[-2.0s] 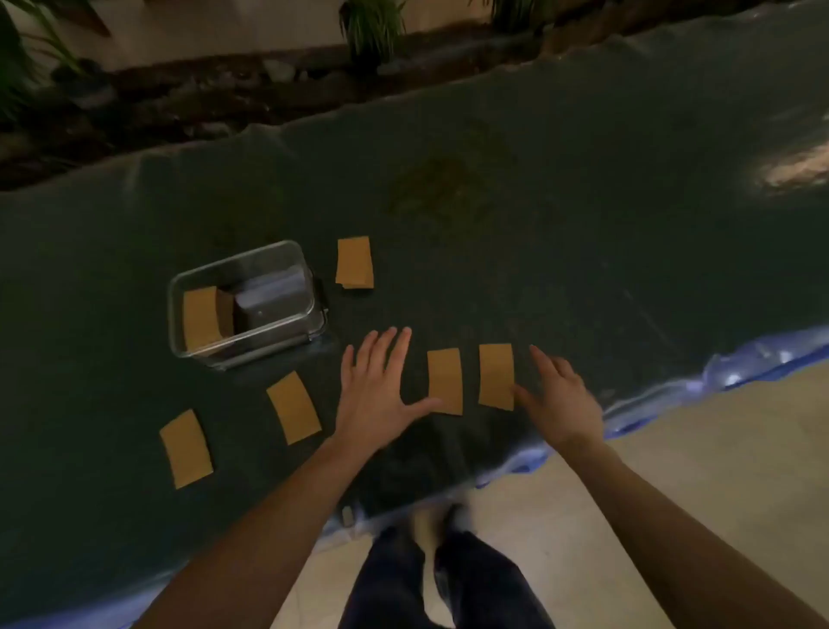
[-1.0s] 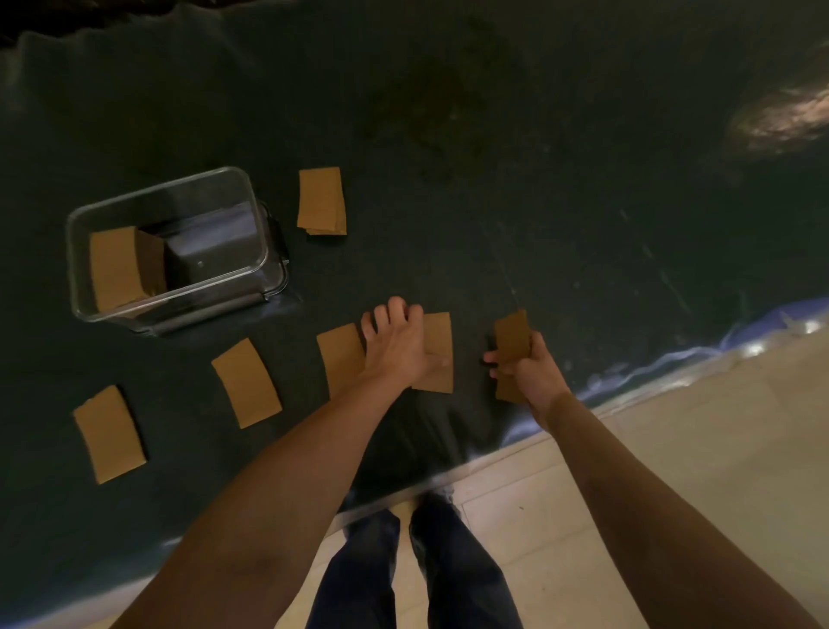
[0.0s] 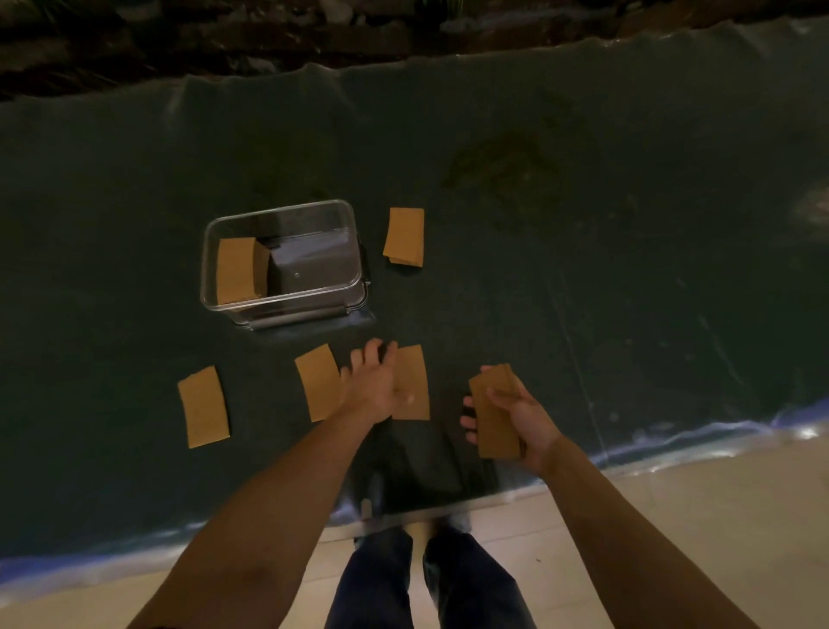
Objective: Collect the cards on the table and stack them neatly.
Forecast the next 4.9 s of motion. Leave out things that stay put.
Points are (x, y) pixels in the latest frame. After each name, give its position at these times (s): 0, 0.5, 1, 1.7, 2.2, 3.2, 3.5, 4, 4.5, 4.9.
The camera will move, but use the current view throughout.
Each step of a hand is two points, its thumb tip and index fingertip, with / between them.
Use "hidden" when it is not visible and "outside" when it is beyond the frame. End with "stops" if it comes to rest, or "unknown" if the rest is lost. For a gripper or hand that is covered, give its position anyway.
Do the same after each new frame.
brown cardboard card: (411, 383) (426, 395) (407, 391) hidden hidden hidden hidden hidden hidden hidden
brown cardboard card: (319, 381) (319, 381) (328, 383) (363, 396) (360, 394) hidden hidden hidden hidden hidden
brown cardboard card: (203, 407) (203, 407) (203, 407) (203, 407) (206, 408) (329, 385) (331, 381) (352, 342) (403, 312) (459, 270)
left hand: (411, 395)/(392, 341) (408, 372)/(401, 364) (326, 392)/(306, 344) (330, 369)/(324, 360) (203, 399)/(197, 369) (307, 349)/(308, 340) (314, 339)/(304, 304) (355, 396)/(365, 265) (406, 364)/(426, 232) (461, 320)/(482, 188)
right hand: (487, 391)/(480, 371) (426, 373)/(426, 365) (410, 368)/(409, 351) (340, 385)/(345, 363) (340, 388)/(352, 356) (304, 361)/(313, 339) (308, 362)/(310, 331) (328, 316)/(333, 284) (409, 217)/(374, 252) (459, 187)/(418, 227)

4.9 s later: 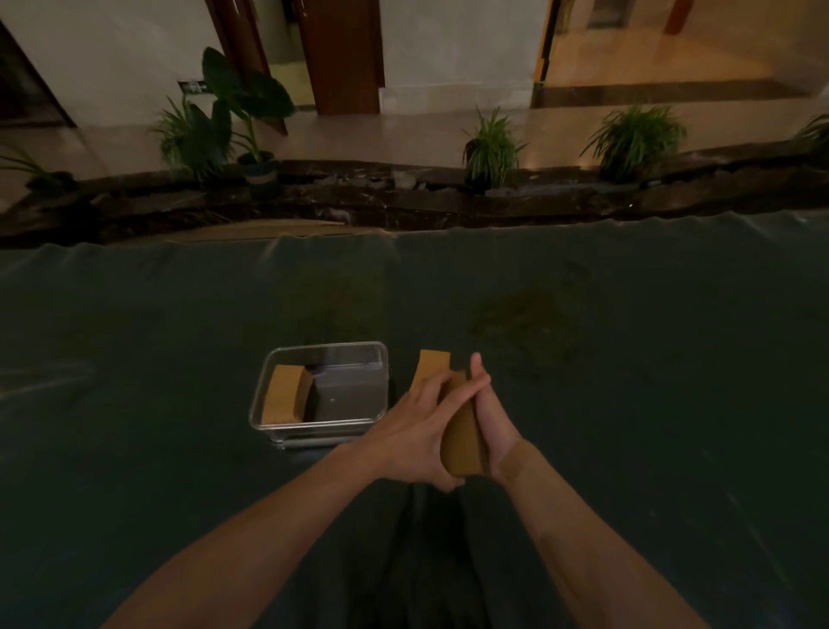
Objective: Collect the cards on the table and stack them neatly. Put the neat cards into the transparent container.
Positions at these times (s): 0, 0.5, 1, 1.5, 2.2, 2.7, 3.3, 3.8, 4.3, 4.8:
brown cardboard card: (462, 431) (442, 401) (417, 378) (426, 366) (432, 368) (431, 371) (446, 385) (390, 428) (236, 525) (260, 521)
left hand: (462, 477)/(483, 368) (456, 393)/(428, 326) (429, 352)/(430, 348) (427, 335)/(416, 340) (417, 365)/(416, 361) (418, 368)/(411, 368) (440, 389)/(446, 394) (382, 454)/(404, 449) (235, 546)/(242, 481) (255, 532)/(260, 506)
right hand: (467, 362)/(434, 386) (440, 373)/(441, 376) (397, 397)/(426, 357) (432, 375)/(437, 367) (436, 367)/(444, 369) (431, 371)/(455, 374) (446, 385)/(459, 384) (383, 455)/(397, 431) (241, 538)/(245, 505) (265, 538)/(275, 501)

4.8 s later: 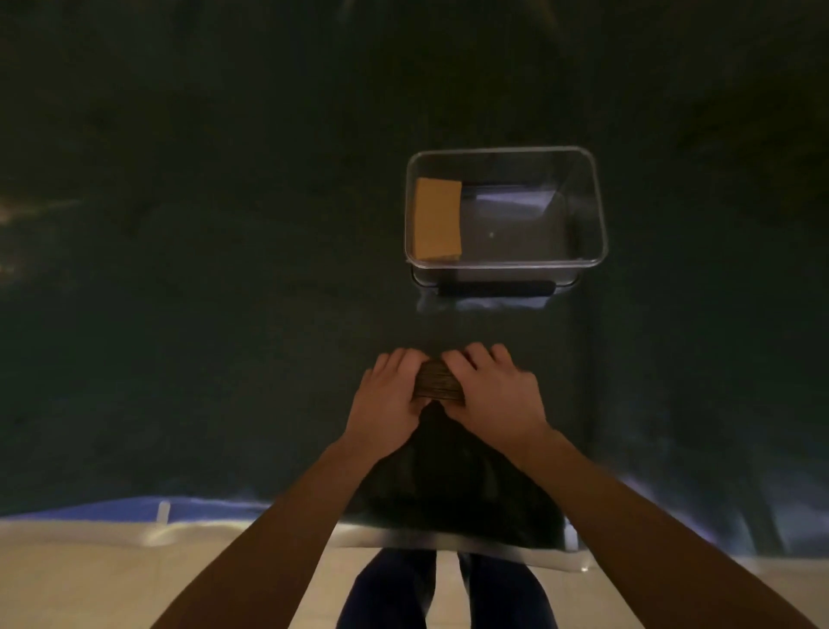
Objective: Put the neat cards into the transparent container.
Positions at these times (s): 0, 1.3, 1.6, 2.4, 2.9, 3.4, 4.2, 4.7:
brown cardboard card: (438, 381) (442, 379) (443, 381) (468, 378) (468, 377) (463, 378) (457, 374) (453, 382)
left hand: (426, 391)/(427, 362) (394, 356)/(396, 333) (369, 354)/(355, 329) (447, 403)/(446, 358) (446, 403)/(446, 358) (443, 402)/(442, 358) (432, 401)/(429, 356) (428, 407)/(428, 362)
right hand: (444, 399)/(447, 358) (447, 398)/(457, 359) (447, 398)/(451, 354) (505, 385)/(553, 317) (498, 425)/(528, 360) (474, 419)/(500, 354) (468, 405)/(484, 358) (469, 407)/(481, 361)

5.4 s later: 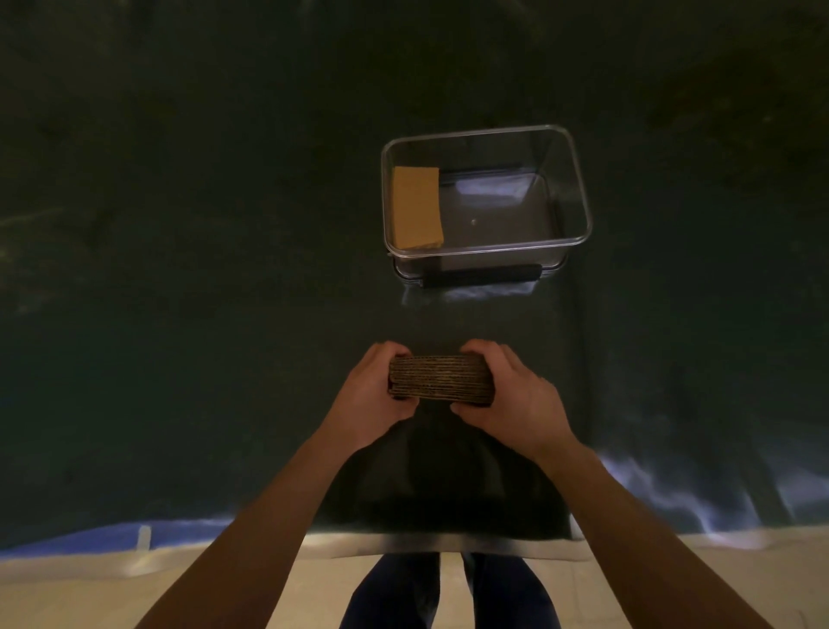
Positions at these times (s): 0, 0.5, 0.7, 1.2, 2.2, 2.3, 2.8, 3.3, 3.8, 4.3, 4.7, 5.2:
brown cardboard card: (440, 377) (439, 380) (439, 379) (443, 378) (442, 337) (444, 319) (472, 304) (551, 208) (589, 120) (549, 110) (530, 183) (541, 203)
left hand: (416, 401)/(412, 360) (418, 400)/(412, 357) (412, 416)/(396, 334) (375, 358)/(381, 335) (430, 355)/(409, 308) (443, 338)/(427, 313) (454, 292)/(460, 288) (549, 174)/(518, 179) (577, 80)/(539, 107) (555, 94)/(528, 113) (529, 166)/(504, 172) (540, 191)/(527, 196)
right hand: (453, 408)/(463, 352) (443, 406)/(455, 356) (443, 404)/(457, 355) (444, 403)/(461, 356) (435, 353)/(454, 337) (437, 331)/(447, 330) (454, 312)/(465, 319) (582, 156)/(564, 182) (611, 72)/(590, 95) (557, 74)/(554, 96) (573, 159)/(567, 159) (572, 170)/(570, 164)

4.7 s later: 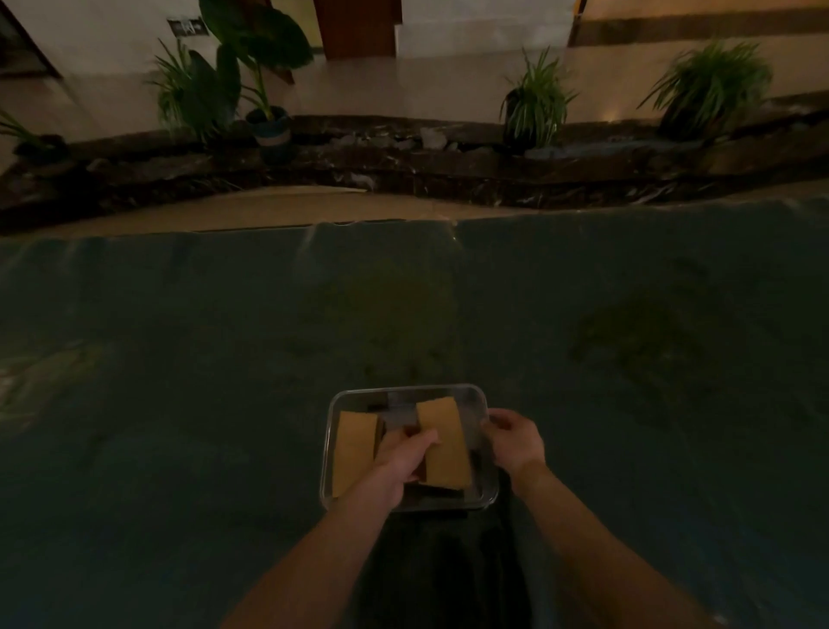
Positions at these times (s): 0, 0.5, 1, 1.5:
brown cardboard card: (444, 444) (464, 446) stops
left hand: (440, 434)/(426, 428) (461, 438)/(454, 435) (459, 442)/(459, 448) (459, 437)/(460, 444)

